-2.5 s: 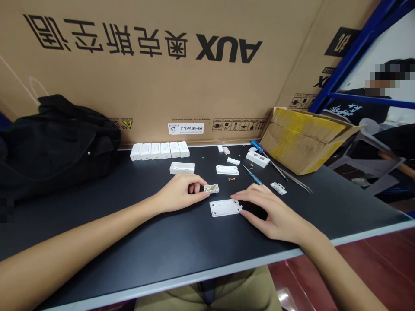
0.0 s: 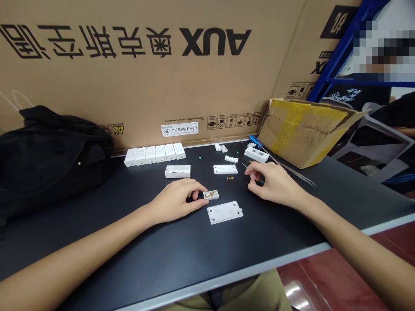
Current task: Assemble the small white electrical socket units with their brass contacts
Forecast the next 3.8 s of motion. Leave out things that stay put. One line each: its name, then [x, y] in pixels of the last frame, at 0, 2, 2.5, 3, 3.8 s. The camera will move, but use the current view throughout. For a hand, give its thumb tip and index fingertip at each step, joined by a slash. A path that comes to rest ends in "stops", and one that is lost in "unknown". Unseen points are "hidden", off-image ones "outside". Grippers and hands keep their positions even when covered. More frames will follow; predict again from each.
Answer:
left hand: [206, 200]/[207, 195] [206, 199]/[206, 192] [204, 194]/[203, 186] [177, 164]/[177, 168] [204, 200]/[206, 191]

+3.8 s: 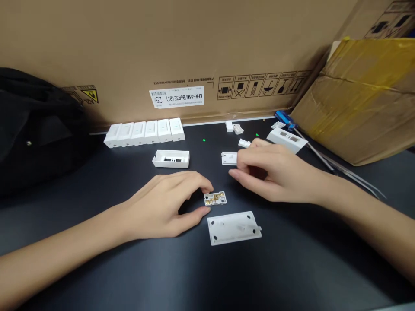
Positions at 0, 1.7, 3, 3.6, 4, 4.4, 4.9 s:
small white socket base with brass contacts: [215, 199] [235, 217] [224, 196] stops
flat white rectangular rocker cover: [245, 143] hidden [246, 143] [251, 143] [245, 187] [243, 189] [254, 198]
left hand: [204, 206]/[208, 192] [209, 233]/[217, 218] [206, 205]/[216, 196] [204, 204]/[216, 199] [203, 207]/[220, 211] [203, 207]/[219, 207] [203, 206]/[220, 207]
right hand: [232, 172]/[254, 181] [239, 218]/[240, 214] [243, 140]/[243, 144] [255, 149]/[253, 144] [256, 192]/[246, 189] [246, 185]/[244, 179] [258, 206]/[271, 193]

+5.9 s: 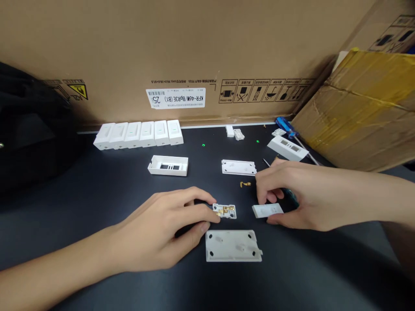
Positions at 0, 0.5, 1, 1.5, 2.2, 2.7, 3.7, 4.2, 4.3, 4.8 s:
small white ribbed plastic piece: [239, 135] [239, 135] [240, 135] [253, 147] [251, 146] [245, 150] stops
white socket insert with metal clip: [278, 132] [278, 132] [278, 132] [278, 132] [278, 132] [278, 132] [271, 135] [210, 195] [209, 194] [209, 200]
left hand: [203, 220]/[220, 224] [199, 220]/[219, 225] [201, 220]/[218, 225] [203, 220]/[220, 220] [202, 220]/[215, 209] [202, 220]/[214, 211] [203, 215]/[212, 205] [210, 206]/[209, 191] [209, 206]/[209, 192] [210, 211]/[209, 199]
right hand: [268, 215]/[270, 210] [262, 182]/[267, 180] [241, 143]/[242, 143] [254, 153]/[252, 146] [251, 149]/[253, 145] [305, 130]/[291, 126] [275, 140]/[270, 135] [220, 198]/[210, 194] [220, 199]/[211, 198] [220, 193]/[219, 203]

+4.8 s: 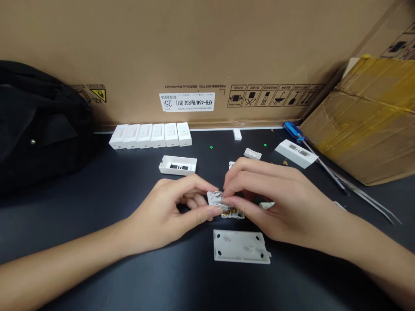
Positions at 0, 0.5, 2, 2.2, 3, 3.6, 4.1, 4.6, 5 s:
white socket insert with metal clip: [218, 200] [211, 205] [215, 216] [216, 215] [229, 199] [224, 202] [221, 201] [222, 207] [220, 207]
left hand: [220, 210]/[219, 199] [220, 212]/[224, 199] [223, 226]/[230, 209] [225, 224]/[227, 205] [220, 209]/[225, 185] [225, 214]/[219, 197] [223, 212]/[217, 198] [225, 219]/[218, 204] [224, 219]/[218, 207]
right hand: [230, 193]/[229, 202] [222, 197]/[226, 212] [221, 205]/[232, 229] [221, 206]/[225, 223] [232, 200]/[236, 198] [225, 188]/[227, 193] [237, 200]/[220, 203] [232, 204]/[229, 212] [235, 206]/[233, 217]

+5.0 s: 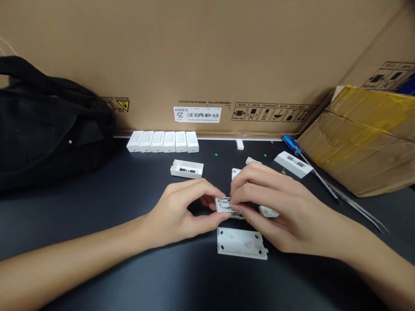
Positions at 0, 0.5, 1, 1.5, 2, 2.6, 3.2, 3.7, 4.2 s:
white socket insert with metal clip: [225, 205] [224, 203] [231, 194] [241, 190] [235, 195] [233, 202] [234, 206] [238, 194] [232, 187]
left hand: [228, 214]/[224, 203] [228, 212]/[227, 201] [229, 204]/[235, 191] [232, 202]/[236, 178] [227, 215]/[223, 195] [225, 216]/[222, 199] stops
right hand: [238, 202]/[236, 212] [237, 201]/[240, 218] [241, 181]/[239, 190] [243, 186]/[245, 187] [234, 192]/[240, 199] [234, 206]/[238, 206] [237, 211]/[238, 211] [242, 194]/[241, 198] [256, 174]/[256, 177]

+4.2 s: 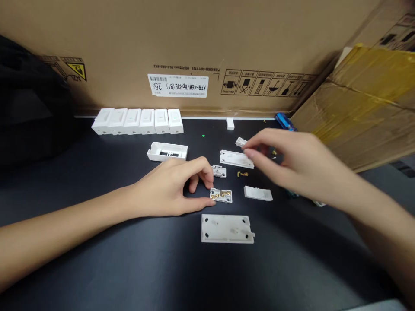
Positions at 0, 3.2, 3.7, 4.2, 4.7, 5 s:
metal tweezers: hidden [302, 156] [304, 158] [312, 171] [302, 192] [302, 196]
right hand: [246, 154]/[247, 158] [270, 165]/[267, 164] [278, 171]/[276, 168] [287, 186]/[287, 185] [276, 198]/[262, 200] [270, 203]/[261, 203]

